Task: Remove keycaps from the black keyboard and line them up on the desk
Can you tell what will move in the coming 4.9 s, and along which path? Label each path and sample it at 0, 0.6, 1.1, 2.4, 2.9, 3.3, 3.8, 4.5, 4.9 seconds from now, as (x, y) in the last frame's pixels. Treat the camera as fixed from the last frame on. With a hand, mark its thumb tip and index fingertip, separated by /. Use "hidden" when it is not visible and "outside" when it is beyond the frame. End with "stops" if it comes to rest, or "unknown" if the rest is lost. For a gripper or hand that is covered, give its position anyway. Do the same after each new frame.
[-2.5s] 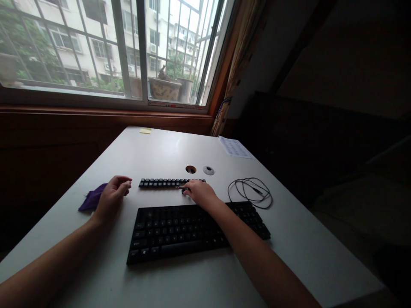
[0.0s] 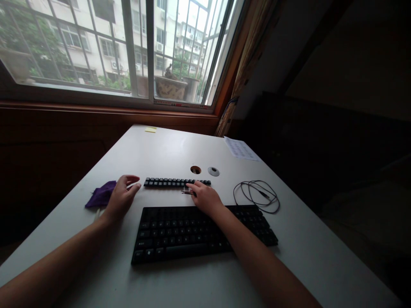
keycap puller: (191, 192) (190, 193) (191, 193) (191, 192) (191, 192) (203, 183) (221, 193) (213, 201) (217, 202)
left hand: (142, 183)/(139, 180) (143, 184)/(140, 179) (143, 184)/(139, 179) (145, 185)/(141, 181) (143, 186)/(140, 181) (144, 185)/(141, 180) (151, 194)/(152, 195) stops
right hand: (193, 193)/(187, 184) (192, 194)/(187, 184) (192, 194)/(187, 183) (192, 194)/(187, 184) (193, 194)/(187, 183) (200, 183)/(198, 184) (216, 190)/(216, 199) (204, 201)/(210, 207) (209, 200)/(215, 213)

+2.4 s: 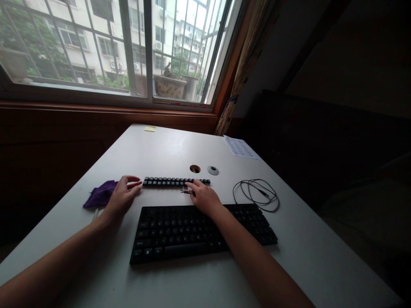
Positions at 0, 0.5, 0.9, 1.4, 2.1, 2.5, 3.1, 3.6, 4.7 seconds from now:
keycap puller: (190, 192) (190, 192) (202, 183) (220, 192) (212, 200) (216, 201) (217, 199) (212, 202) (188, 225)
left hand: (143, 185)/(140, 180) (142, 185)/(139, 180) (142, 184)/(139, 180) (149, 193)/(150, 194) (150, 194)/(151, 195) (150, 194)/(151, 195) (150, 194)/(151, 195) (156, 202)/(160, 199) (168, 220)/(171, 216)
right hand: (191, 194)/(186, 183) (192, 193)/(186, 182) (199, 182)/(197, 183) (215, 189)/(215, 198) (203, 200)/(209, 206) (208, 199)/(214, 212) (209, 197)/(217, 211) (203, 198)/(209, 214) (176, 231)/(179, 231)

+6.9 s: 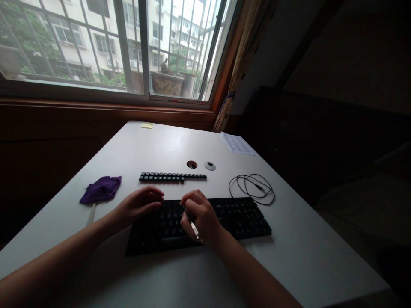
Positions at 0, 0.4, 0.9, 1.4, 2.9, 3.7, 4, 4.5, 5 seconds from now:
keycap puller: (191, 221) (191, 219) (181, 217) (177, 218) (177, 216) (199, 195) (195, 185) (194, 185) (197, 189)
black keycap: hidden hidden hidden hidden (166, 213) (191, 191) (190, 186) stops
left hand: (159, 205)/(162, 197) (160, 205)/(162, 199) (161, 210)/(163, 201) (164, 215)/(164, 209) (164, 213)/(165, 213) (164, 213)/(170, 213) (160, 214)/(168, 216) (158, 217)/(166, 217) (157, 222)/(168, 219)
right hand: (187, 214)/(187, 216) (188, 220)/(190, 217) (173, 218)/(169, 209) (170, 221)/(168, 213) (171, 218)/(166, 211) (193, 193)/(192, 190) (192, 189)/(192, 185) (192, 188)/(190, 184) (198, 190)/(190, 185)

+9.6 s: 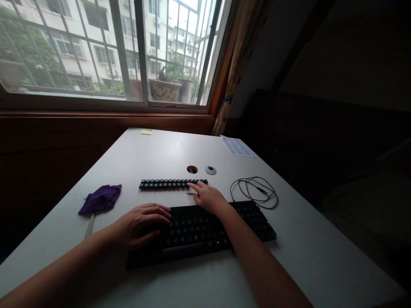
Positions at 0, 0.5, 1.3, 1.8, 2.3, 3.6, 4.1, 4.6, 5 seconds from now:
keycap puller: (195, 194) (194, 193) (194, 194) (194, 194) (211, 175) (211, 200) (218, 194) stops
right hand: (195, 196)/(189, 183) (196, 196)/(189, 184) (195, 196)/(188, 183) (196, 196)/(189, 181) (208, 175)/(206, 183) (204, 198)/(210, 204) (210, 194)/(212, 202) stops

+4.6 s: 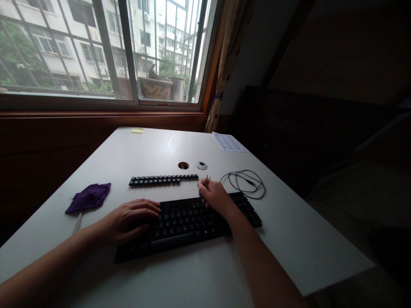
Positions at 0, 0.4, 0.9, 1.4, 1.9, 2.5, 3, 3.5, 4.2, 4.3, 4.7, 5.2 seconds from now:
keycap puller: (206, 186) (205, 186) (201, 187) (179, 205) (177, 205) (176, 205) (176, 204) (178, 203) (178, 206) (177, 207) (172, 209) (165, 212)
left hand: (147, 226)/(160, 220) (147, 227)/(160, 220) (149, 223)/(160, 217) (153, 216)/(158, 205) (152, 218)/(157, 209) (152, 216)/(153, 212) (149, 215)/(151, 214) (148, 212)/(152, 210) (147, 211)/(151, 208) (147, 211)/(151, 208) (147, 213)/(152, 209) (149, 215)/(153, 211)
right hand: (199, 185)/(201, 192) (198, 186)/(200, 194) (191, 186)/(196, 196) (167, 205)/(167, 208) (166, 205)/(165, 207) (167, 205)/(165, 208) (167, 202)/(166, 207) (168, 201)/(168, 207) (171, 201)/(167, 203) (169, 203)/(167, 203) (169, 205)/(166, 207) (160, 216)/(160, 211)

